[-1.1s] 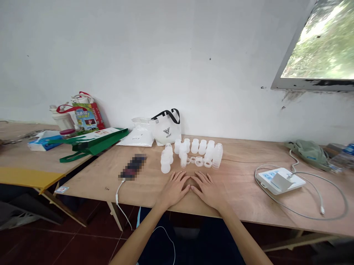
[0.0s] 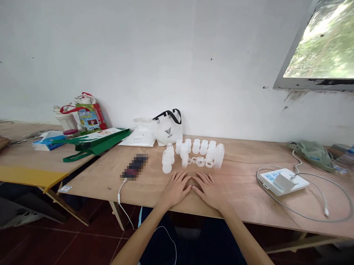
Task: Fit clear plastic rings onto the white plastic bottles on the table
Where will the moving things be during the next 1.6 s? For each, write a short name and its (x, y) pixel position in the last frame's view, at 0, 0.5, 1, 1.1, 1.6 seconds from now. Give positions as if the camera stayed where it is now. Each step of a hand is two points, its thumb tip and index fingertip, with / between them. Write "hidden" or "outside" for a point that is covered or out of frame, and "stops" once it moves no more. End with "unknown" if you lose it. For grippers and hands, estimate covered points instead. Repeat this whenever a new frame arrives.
left hand: (191, 186)/(192, 178) (191, 190)/(191, 180) (149, 164)/(143, 166) (144, 164)/(135, 161) (143, 162)/(134, 157)

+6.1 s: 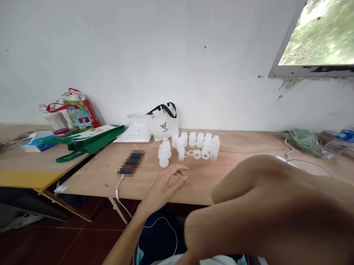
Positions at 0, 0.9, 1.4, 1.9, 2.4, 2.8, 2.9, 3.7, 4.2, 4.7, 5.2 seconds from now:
clear plastic ring: (205, 156) (205, 156) (205, 156) (210, 159) (206, 159) (205, 159) (206, 159) (185, 183) (184, 183) (186, 183) (188, 181)
pair of white plastic bottles: (189, 139) (189, 139) (189, 139) (189, 139) (189, 139) (189, 139) (189, 139) (186, 138) (182, 139) (204, 134) (199, 173)

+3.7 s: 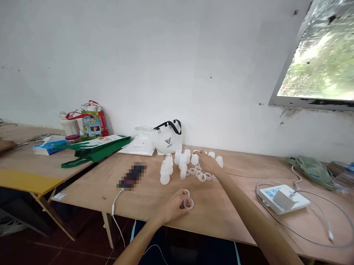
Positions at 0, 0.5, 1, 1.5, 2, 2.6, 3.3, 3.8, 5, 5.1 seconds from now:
pair of white plastic bottles: (192, 158) (188, 157) (212, 155) (203, 195) stops
left hand: (189, 212)/(190, 209) (190, 214)/(190, 209) (191, 215)/(190, 208) (188, 214)/(189, 211) (188, 212)/(189, 212) (185, 190)/(188, 187) (185, 169)/(184, 167) (185, 169)/(184, 166) (180, 192)/(183, 186) (181, 192)/(184, 187)
right hand: (202, 162)/(195, 155) (187, 157)/(189, 154) (205, 149)/(206, 149) (205, 196)/(207, 198) (205, 200)/(205, 202) (222, 181)/(221, 173) (220, 180)/(219, 175) (224, 181)/(222, 178) (219, 187)/(217, 182) (219, 187)/(217, 182)

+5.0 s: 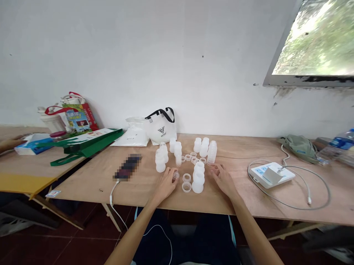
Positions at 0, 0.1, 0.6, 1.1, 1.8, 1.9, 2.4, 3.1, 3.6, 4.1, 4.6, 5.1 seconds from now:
clear plastic ring: (186, 187) (186, 187) (186, 187) (186, 187) (186, 187) (186, 187) (186, 187) (186, 187) (186, 187) (186, 187) (187, 181) (187, 177)
clear plastic ring: (186, 177) (186, 177) (186, 177) (186, 177) (186, 177) (186, 177) (186, 177) (186, 177) (186, 177) (186, 177) (188, 174) (189, 171)
clear silicone bottle nipple: (176, 177) (175, 178) (177, 177) (178, 177) (178, 186) (178, 187) (178, 186) (178, 185) (178, 183) (178, 184) (180, 181) (180, 179)
clear plastic bottle caps: (211, 159) (211, 159) (211, 159) (211, 159) (211, 159) (211, 159) (210, 161) (212, 171) (213, 171) (209, 179) stops
left hand: (176, 179)/(179, 173) (177, 179)/(180, 174) (177, 177)/(182, 174) (178, 173)/(178, 166) (178, 191)/(179, 185) (177, 193)/(177, 185) (184, 194)/(186, 173) (181, 189)/(184, 174) (182, 188)/(185, 179) (188, 195)/(187, 176) (191, 190)/(194, 180) (190, 189)/(193, 169)
right hand: (213, 171)/(211, 166) (212, 171)/(211, 166) (211, 172)/(210, 168) (211, 172)/(209, 168) (211, 171)/(210, 166) (212, 168)/(214, 160) (208, 150)/(214, 143) (208, 174)/(211, 167) (209, 172)/(216, 166) (203, 194)/(212, 169) (197, 185)/(195, 170) (213, 176)/(211, 165)

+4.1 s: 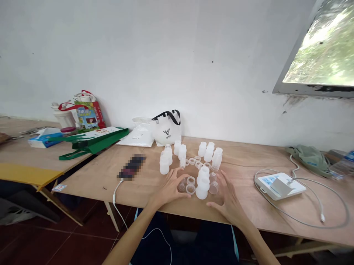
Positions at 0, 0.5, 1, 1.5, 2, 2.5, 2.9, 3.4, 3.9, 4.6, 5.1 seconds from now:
clear plastic ring: (191, 189) (191, 185) (191, 181) (191, 181) (191, 181) (191, 181) (191, 181) (191, 181) (190, 184) (186, 184) (184, 184)
clear plastic ring: (191, 181) (193, 177) (194, 174) stops
pair of white plastic bottles: (203, 183) (203, 179) (204, 176) stops
clear silicone bottle nipple: (182, 187) (184, 185) (183, 182) (182, 181) (183, 183) (182, 182) (182, 181) (179, 180) (181, 178) (180, 182) (181, 184)
left hand: (192, 200)/(191, 179) (194, 194)/(197, 184) (194, 194)/(197, 172) (188, 187)/(184, 178) (186, 187)/(183, 180) (183, 185)/(183, 180) (183, 184)/(183, 181) (182, 182)/(181, 180) (184, 178)/(185, 174) (186, 184)/(189, 177) (185, 187)/(186, 188)
right hand: (207, 199)/(217, 175) (201, 190)/(199, 174) (218, 182)/(217, 170) (210, 186)/(210, 173) (223, 183)/(218, 176) (221, 183)/(216, 176) (228, 175)/(227, 169) (194, 191)/(190, 181) (191, 192)/(190, 187) (187, 191)/(186, 190) (186, 193)/(186, 191)

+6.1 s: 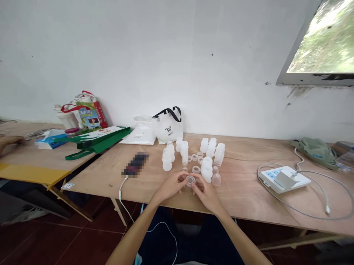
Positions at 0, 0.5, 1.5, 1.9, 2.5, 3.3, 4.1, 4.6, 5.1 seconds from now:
left hand: (192, 179)/(193, 179) (193, 179)/(192, 181) (193, 178)/(192, 183) (194, 181)/(191, 183) (196, 181)/(191, 186) (150, 162)/(144, 165) (147, 158)/(138, 151) (184, 173)/(180, 170) (191, 177)/(192, 182)
right hand: (192, 183)/(189, 176) (191, 184)/(189, 179) (191, 185)/(188, 179) (191, 184)/(189, 181) (193, 184)/(190, 184) (193, 188)/(190, 183) (192, 188)/(189, 186) (191, 182)/(192, 182) (190, 180)/(193, 184)

